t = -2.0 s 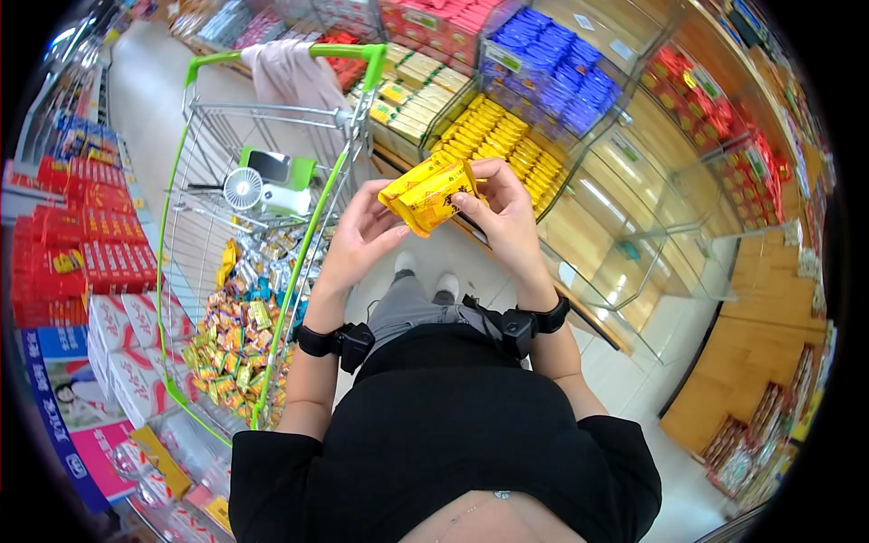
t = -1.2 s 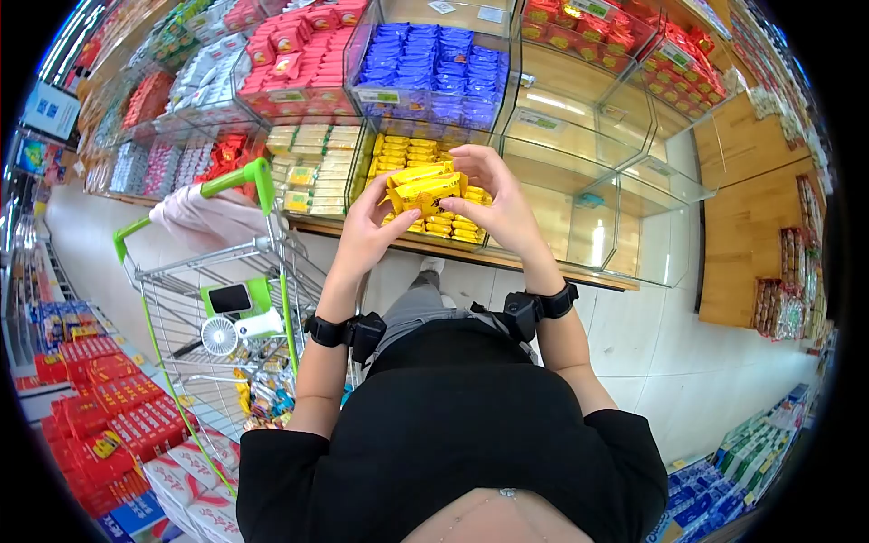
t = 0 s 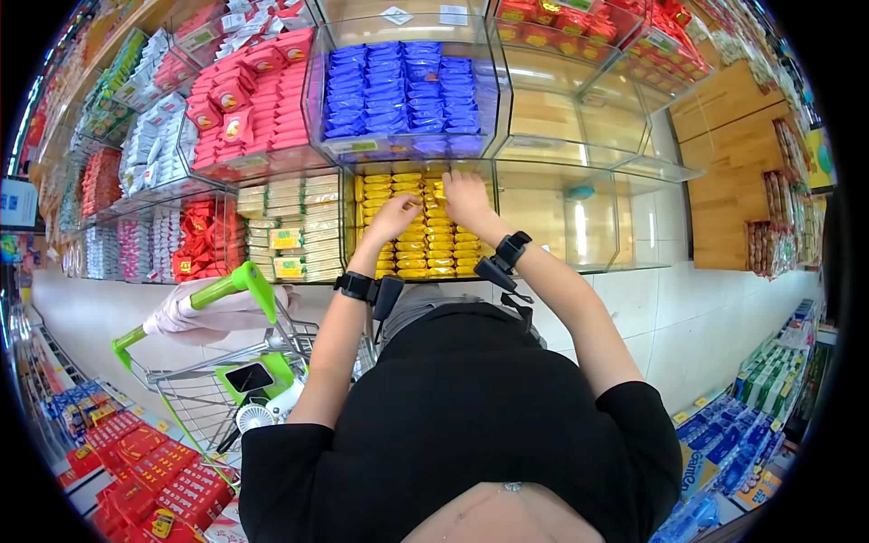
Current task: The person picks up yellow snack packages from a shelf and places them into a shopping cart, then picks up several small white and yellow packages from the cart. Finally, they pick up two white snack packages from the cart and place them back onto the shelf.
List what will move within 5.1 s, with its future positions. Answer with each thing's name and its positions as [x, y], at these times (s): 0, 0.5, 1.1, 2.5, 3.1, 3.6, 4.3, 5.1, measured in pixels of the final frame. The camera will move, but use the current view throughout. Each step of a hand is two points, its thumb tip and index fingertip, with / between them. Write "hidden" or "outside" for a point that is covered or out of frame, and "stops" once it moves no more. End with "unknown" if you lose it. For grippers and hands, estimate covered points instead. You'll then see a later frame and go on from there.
left hand: [419, 204]/[417, 198] [436, 218]/[435, 219] [441, 218]/[441, 222] [449, 217]/[453, 221] [440, 209]/[444, 211] [435, 195]/[435, 185] stops
right hand: [452, 196]/[450, 181] [446, 187]/[445, 178] [441, 187]/[438, 177] [443, 192]/[436, 179] [444, 198]/[433, 175] [448, 195]/[435, 173] [444, 194]/[453, 174] [446, 193]/[451, 176]

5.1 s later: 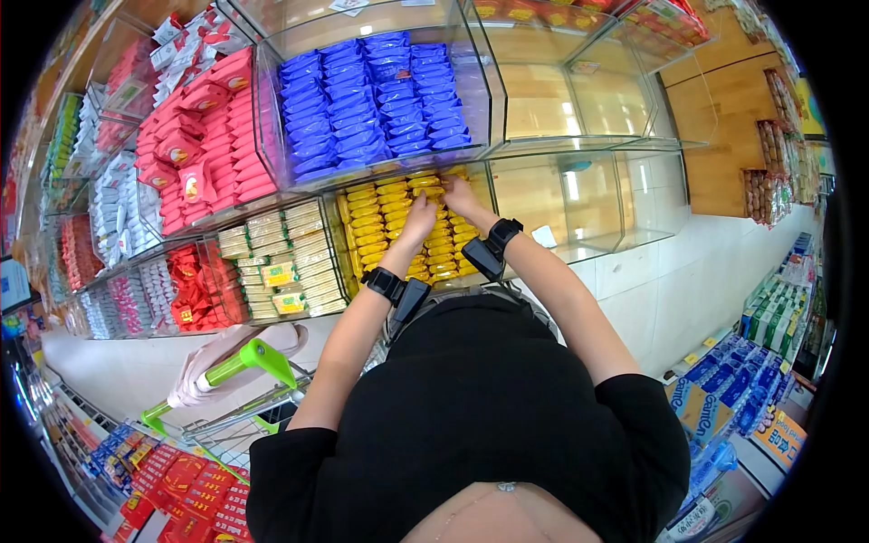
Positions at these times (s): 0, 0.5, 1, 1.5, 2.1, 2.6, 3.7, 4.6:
left hand: [432, 200]/[422, 185] [437, 201]/[420, 186] [435, 199]/[418, 186] [433, 201]/[418, 186] [434, 204]/[416, 185] [436, 225]/[444, 214] [419, 426]/[419, 413] [342, 512]/[338, 503]
right hand: [437, 196]/[440, 174] [438, 186]/[443, 173] [434, 184]/[441, 176] [432, 175]/[437, 180] [436, 191]/[445, 189] [467, 205]/[459, 195] [434, 428]/[422, 422] [375, 503]/[370, 499]

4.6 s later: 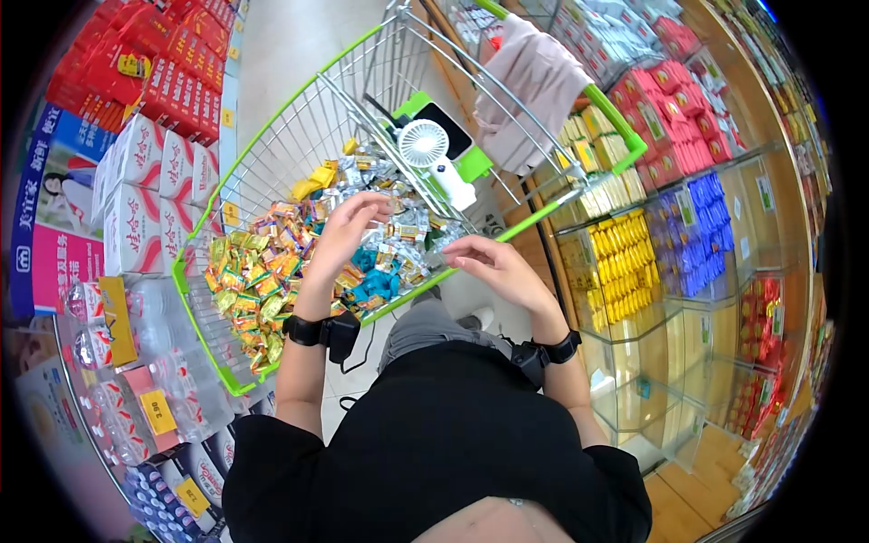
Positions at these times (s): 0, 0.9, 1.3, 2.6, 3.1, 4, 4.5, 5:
yellow snack package: [324, 175] [317, 169] [318, 168] [324, 168] [325, 172] [366, 172] [363, 180] [373, 179]
left hand: [374, 203]/[388, 198] [331, 175]/[326, 174] [337, 173]/[330, 166] [337, 178]/[330, 175] [293, 170]/[316, 166] [355, 235]/[371, 237] [307, 194]/[314, 195] [301, 185]/[305, 187]

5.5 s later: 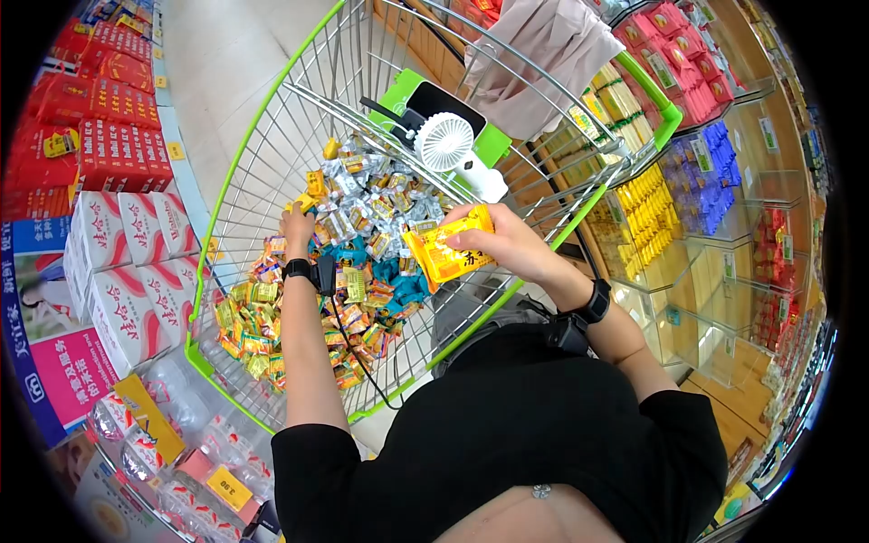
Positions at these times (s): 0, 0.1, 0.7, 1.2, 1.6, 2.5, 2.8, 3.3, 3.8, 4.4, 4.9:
yellow snack package: [449, 247] [449, 246] [450, 248] [472, 258] [522, 272] [603, 274] [605, 280] [628, 297] [647, 324] [692, 336] [717, 342]
yellow snack package: [301, 205] [301, 205] [304, 202] [307, 204] [345, 226] [535, 279] [544, 288] [609, 289] [649, 301] [697, 320] [724, 330]
left hand: [308, 210]/[300, 199] [308, 209]/[298, 198] [304, 213]/[298, 205] [305, 210]/[301, 208] [335, 233]/[326, 231] [536, 316]/[518, 238] [548, 322]/[535, 249] [596, 347]/[611, 273] [625, 346]/[638, 280] [675, 343]/[705, 309] [710, 348]/[729, 318]
right hand: [449, 236]/[443, 233] [448, 237]/[444, 233] [452, 244]/[444, 233] [473, 255]/[464, 244] [526, 268]/[509, 252] [606, 267]/[589, 249] [611, 279]/[601, 245] [627, 306]/[649, 264] [647, 342]/[688, 272] [688, 343]/[714, 313] [712, 350]/[730, 329]

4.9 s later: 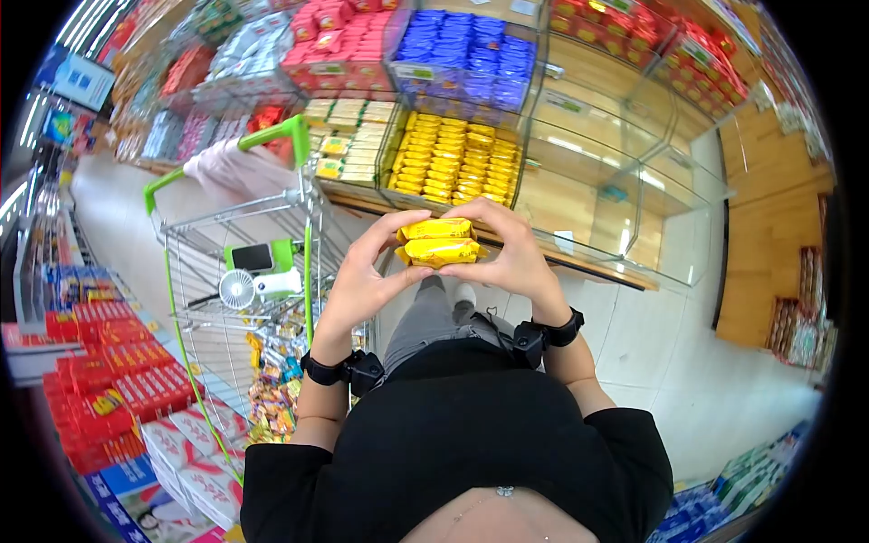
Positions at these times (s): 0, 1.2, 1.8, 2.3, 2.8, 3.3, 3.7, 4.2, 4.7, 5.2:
yellow snack package: [441, 251] [485, 102] [478, 143] [478, 149] stops
yellow snack package: [437, 229] [485, 91] [480, 135] [479, 139] stops
left hand: [433, 269]/[425, 212] [470, 108]/[468, 79] [466, 148]/[466, 133] [465, 155]/[467, 143] [474, 157]/[478, 137] [475, 163]/[475, 146] [476, 167]/[476, 149] stops
right hand: [446, 266]/[452, 215] [484, 104]/[501, 85] [481, 150]/[493, 133] [483, 157]/[493, 138] [486, 152]/[496, 135] [482, 152]/[493, 136] [493, 142]/[500, 143] [492, 144]/[494, 149] [490, 147]/[498, 152] [488, 132]/[498, 145]

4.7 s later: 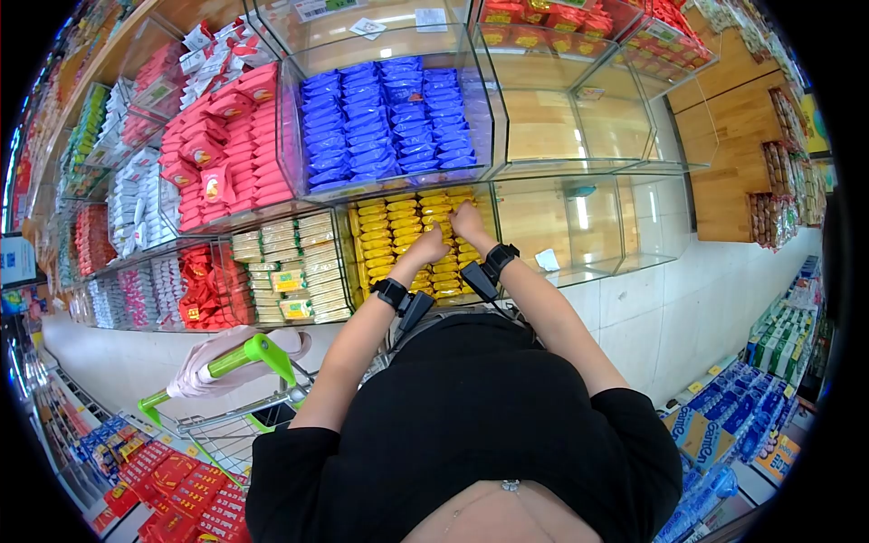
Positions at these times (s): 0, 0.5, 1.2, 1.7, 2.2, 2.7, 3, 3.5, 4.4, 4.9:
left hand: [448, 247]/[432, 219] [452, 248]/[433, 222] [450, 245]/[430, 220] [427, 236]/[428, 222] [428, 273]/[435, 257] [426, 337]/[432, 321] [434, 384]/[440, 371] [415, 430]/[416, 417] [364, 501]/[360, 492] [342, 506]/[339, 498]
right hand: [447, 212]/[456, 210] [439, 196]/[452, 199] [437, 196]/[446, 202] [447, 196]/[454, 208] [455, 239]/[445, 233] [480, 312]/[463, 300] [462, 366]/[445, 357] [433, 421]/[417, 414] [376, 500]/[373, 495] [361, 513]/[359, 509]

